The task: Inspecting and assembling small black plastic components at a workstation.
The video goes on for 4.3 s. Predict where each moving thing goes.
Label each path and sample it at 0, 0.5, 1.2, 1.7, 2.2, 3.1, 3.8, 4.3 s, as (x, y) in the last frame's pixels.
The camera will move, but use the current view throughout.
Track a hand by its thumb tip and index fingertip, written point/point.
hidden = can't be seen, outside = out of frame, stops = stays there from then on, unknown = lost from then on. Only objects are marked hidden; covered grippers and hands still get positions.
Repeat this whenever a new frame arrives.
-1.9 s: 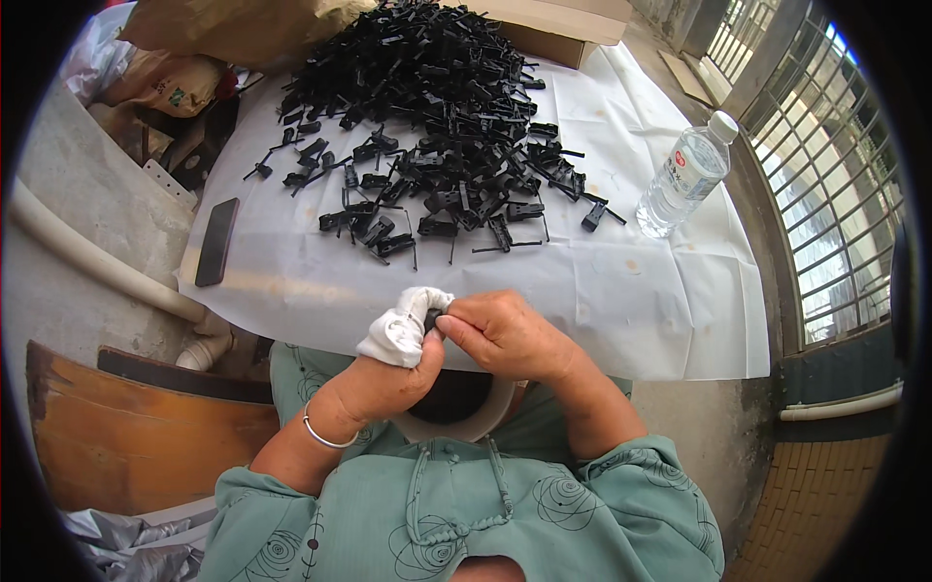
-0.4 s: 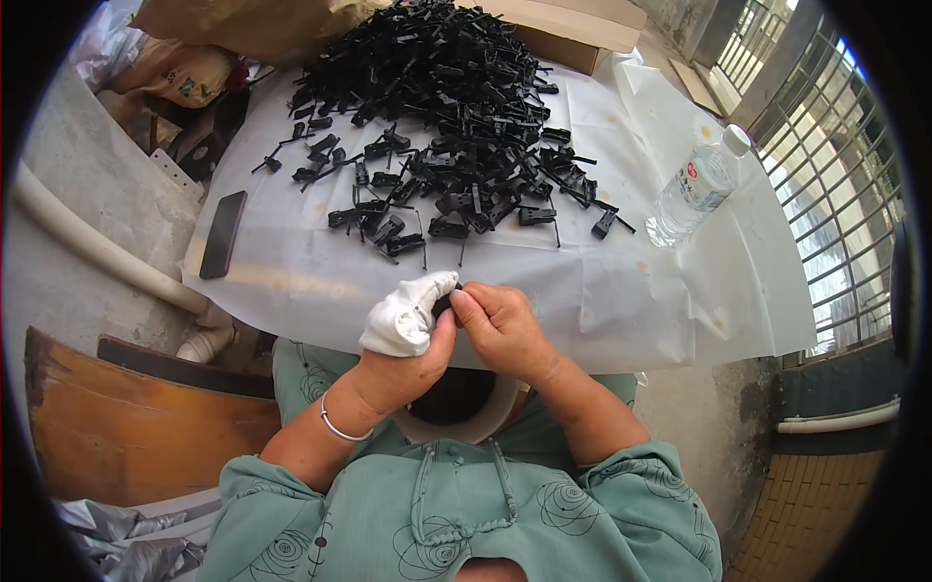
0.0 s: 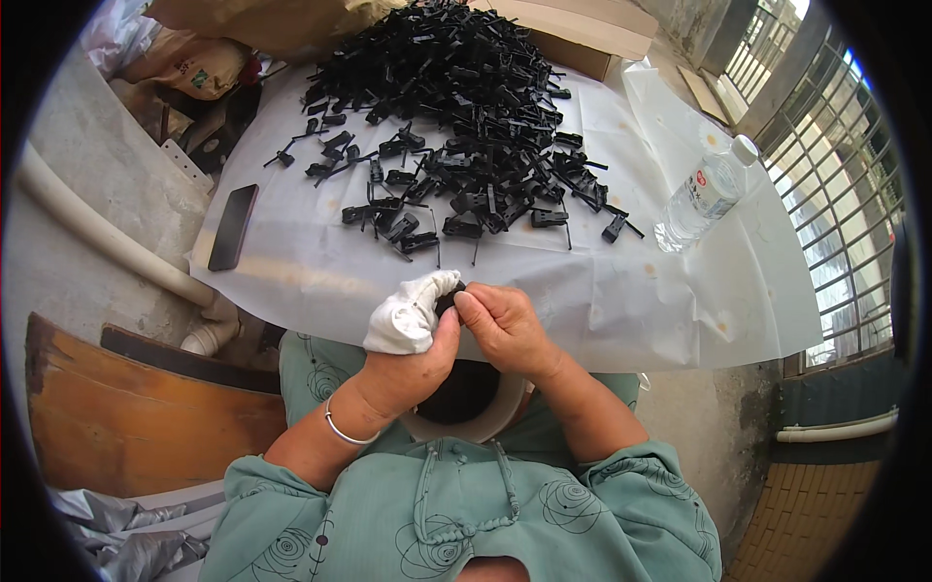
black plastic clip: (447, 300) (412, 278) (423, 302) hidden hidden hidden hidden hidden
black plastic clip: (418, 242) (418, 242) (418, 242) (420, 259) (414, 300) (416, 306) (366, 285) (389, 305)
small thin trimming tool: hidden (474, 305) hidden hidden (486, 283) hidden (441, 305) hidden
left hand: (450, 315)/(450, 281) (419, 289)/(422, 260) (427, 316)/(433, 293) (387, 298)/(398, 280) (425, 328)/(420, 312) (423, 321)/(422, 287) (379, 295)/(382, 265) (400, 320)/(410, 295)
right hand: (457, 297)/(463, 320) (457, 308)/(459, 301) (430, 307)/(443, 321) (446, 262)/(462, 263) (444, 317)/(449, 297) (427, 304)/(441, 319) (422, 308)/(424, 301) (408, 311)/(420, 323)

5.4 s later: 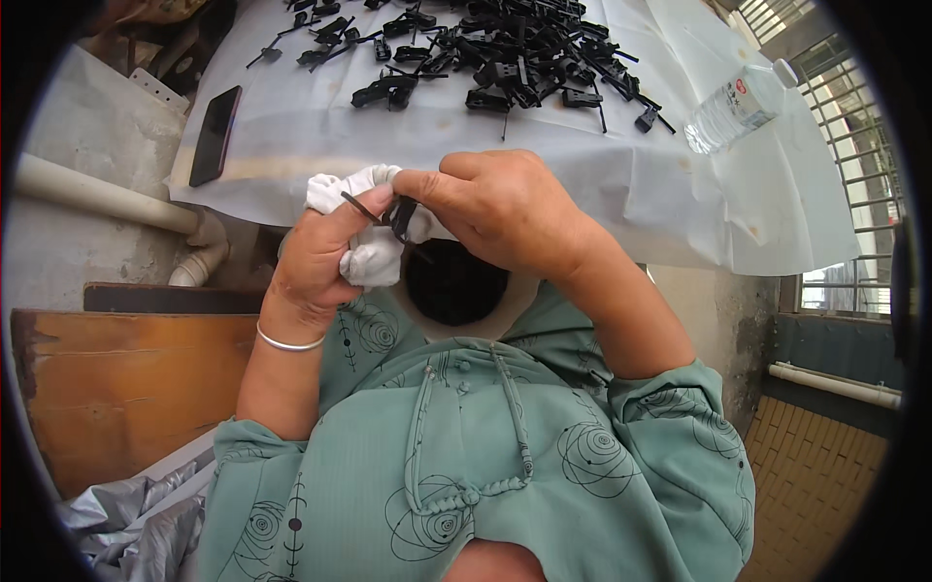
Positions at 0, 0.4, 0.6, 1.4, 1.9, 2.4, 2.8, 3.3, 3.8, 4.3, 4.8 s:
black plastic clip: (399, 215) (442, 226) (468, 233) (440, 196) (463, 228) hidden hidden hidden hidden hidden hidden
black plastic clip: (488, 100) (488, 100) (488, 100) (488, 100) (488, 100) (488, 100) (474, 127) (474, 150) (474, 180) (481, 189) (463, 177)
small thin trimming tool: hidden (495, 214) (501, 219) (517, 235) hidden hidden hidden hidden hidden hidden (511, 206)
left hand: (380, 186)/(407, 180) (461, 252)/(464, 219) (466, 252)/(464, 218) (456, 211)/(454, 172) (471, 240)/(481, 211) (468, 239)/(472, 199) (469, 169)/(463, 146) (493, 97)/(482, 80) (478, 168)/(474, 147) (480, 209)/(481, 175) (469, 196)/(466, 156)
right hand: (440, 199)/(410, 177) (465, 228)/(487, 226) (478, 240)/(494, 252) (491, 243)/(493, 230) (484, 241)/(491, 252) (535, 118)/(540, 112) (506, 115)/(511, 92) (508, 119)/(514, 95) (491, 204)/(502, 190) (496, 199)/(505, 217) (496, 208)/(496, 206)

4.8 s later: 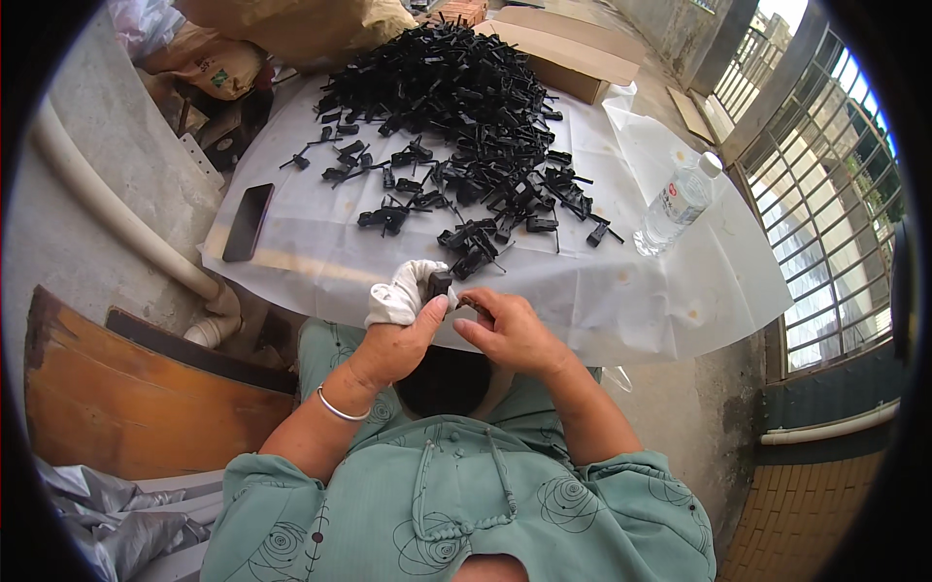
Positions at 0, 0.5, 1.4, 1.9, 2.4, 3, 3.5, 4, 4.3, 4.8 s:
black plastic clip: (438, 285) (444, 302) (443, 311) hidden hidden hidden hidden hidden hidden hidden
black plastic clip: (467, 263) (467, 263) (467, 263) (468, 265) (460, 328) (455, 302) (443, 307) (445, 302) (430, 286) (442, 309)
small thin trimming tool: (478, 308) hidden hidden hidden (496, 315) hidden hidden hidden (489, 317) (481, 315)
left hand: (443, 300)/(443, 269) (448, 317)/(459, 289) (447, 324)/(453, 302) (436, 297)/(449, 272) (449, 341)/(455, 319) (451, 318)/(456, 294) (449, 318)/(449, 294) (449, 311)/(444, 286) (434, 297)/(433, 277) (438, 315)/(454, 290)
right hand: (465, 310)/(466, 309) (460, 311)/(467, 315) (448, 320)/(457, 329) (503, 276)/(509, 275) (474, 336)/(479, 333) (465, 302)/(471, 317) (452, 298)/(456, 321) (459, 304)/(460, 318) (465, 319)/(464, 305) (458, 325)/(459, 320)

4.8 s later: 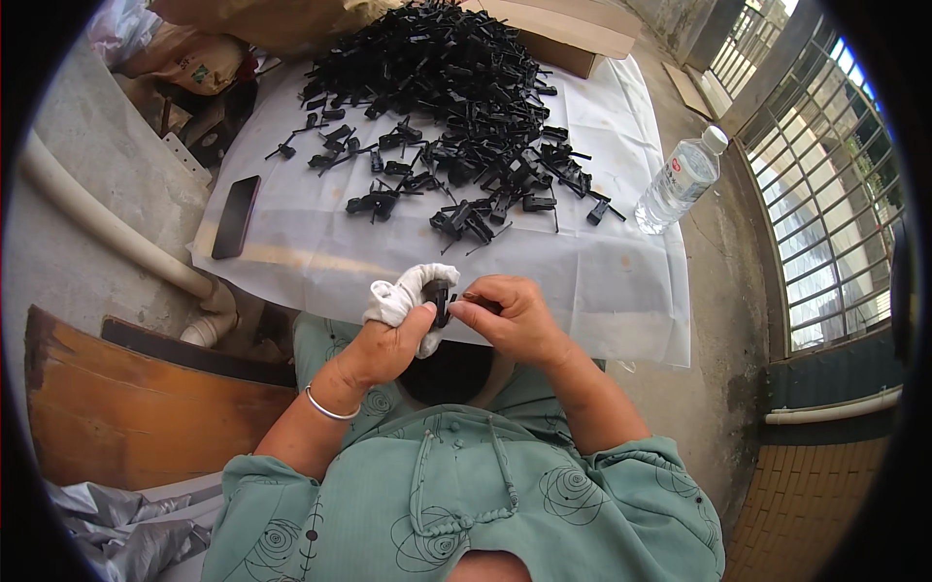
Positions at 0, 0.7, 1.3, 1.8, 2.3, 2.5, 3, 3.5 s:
black plastic clip: (456, 220) (456, 220) (432, 255) (446, 289) (432, 279) (423, 280) (446, 303) (446, 304)
left hand: (432, 303)/(448, 276) (431, 309)/(436, 288) (435, 276)/(422, 241) (445, 308)/(448, 285) (442, 297)/(435, 272) (433, 296)/(437, 271) (448, 310)/(463, 282) (453, 318)/(461, 286)
right hand: (453, 313)/(454, 307) (444, 283)/(452, 294) (447, 292)/(471, 299) (456, 293)/(469, 308) (461, 299)/(462, 303) (466, 309)/(464, 300) (463, 311)/(465, 305) (458, 308)/(469, 314)

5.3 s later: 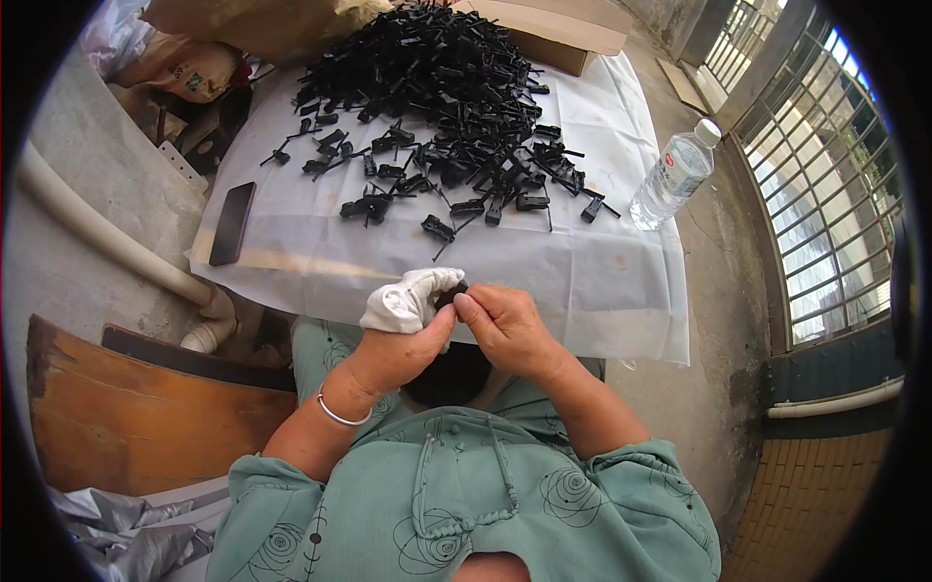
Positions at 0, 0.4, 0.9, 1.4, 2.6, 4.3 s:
black plastic clip: (451, 294) (442, 299) (425, 280) (435, 303) hidden hidden
black plastic clip: (438, 228) (438, 228) (438, 228) (438, 228) (439, 229) (417, 275)
left hand: (451, 311)/(451, 285) (442, 312)/(446, 280) (435, 296)/(432, 262) (442, 319)/(451, 293) (435, 316)/(436, 288) (425, 288)/(428, 259)
right hand: (459, 300)/(467, 315) (447, 290)/(441, 317) (464, 321)/(462, 309) (449, 312)/(460, 313) (478, 231)/(479, 225) (457, 306)/(463, 302)

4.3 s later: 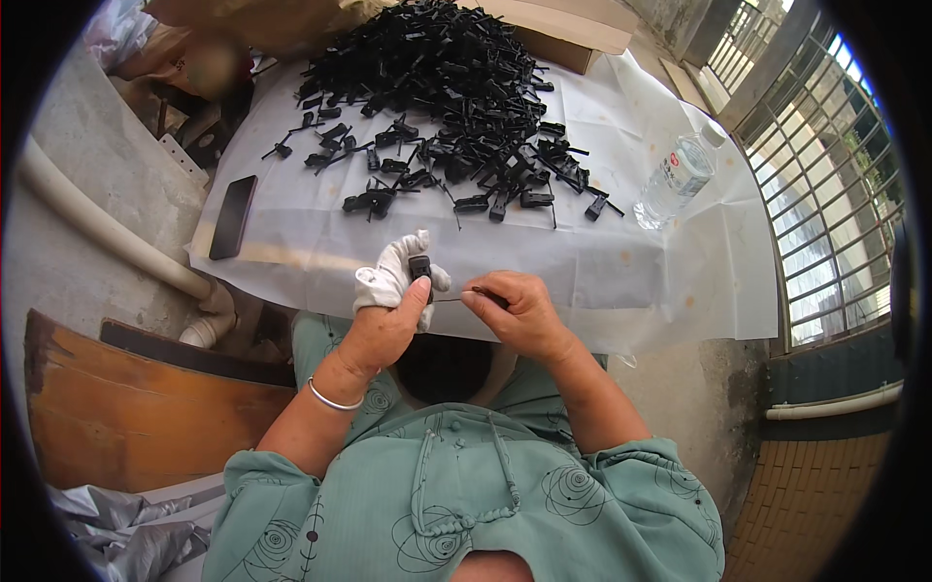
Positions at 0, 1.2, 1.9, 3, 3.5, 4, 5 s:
black plastic clip: (419, 271) (426, 296) hidden hidden hidden hidden hidden
black plastic clip: (470, 204) (470, 204) (450, 267) (430, 265) (449, 287) hidden hidden
black plastic clip: (537, 199) (537, 199) (537, 199) (537, 199) (537, 199) (537, 199) (466, 270)
left hand: (428, 284)/(430, 255) (427, 311)/(429, 287) (446, 281)/(450, 259) (440, 274)/(443, 247) (454, 301)/(467, 278) (446, 323)/(458, 297) (436, 302)/(446, 276)
right hand: (459, 303)/(465, 298) (433, 298)/(446, 308) (461, 287)/(466, 288) (469, 304)/(468, 296) (465, 295)/(472, 304) (526, 227)/(543, 239) (483, 289)/(491, 308)

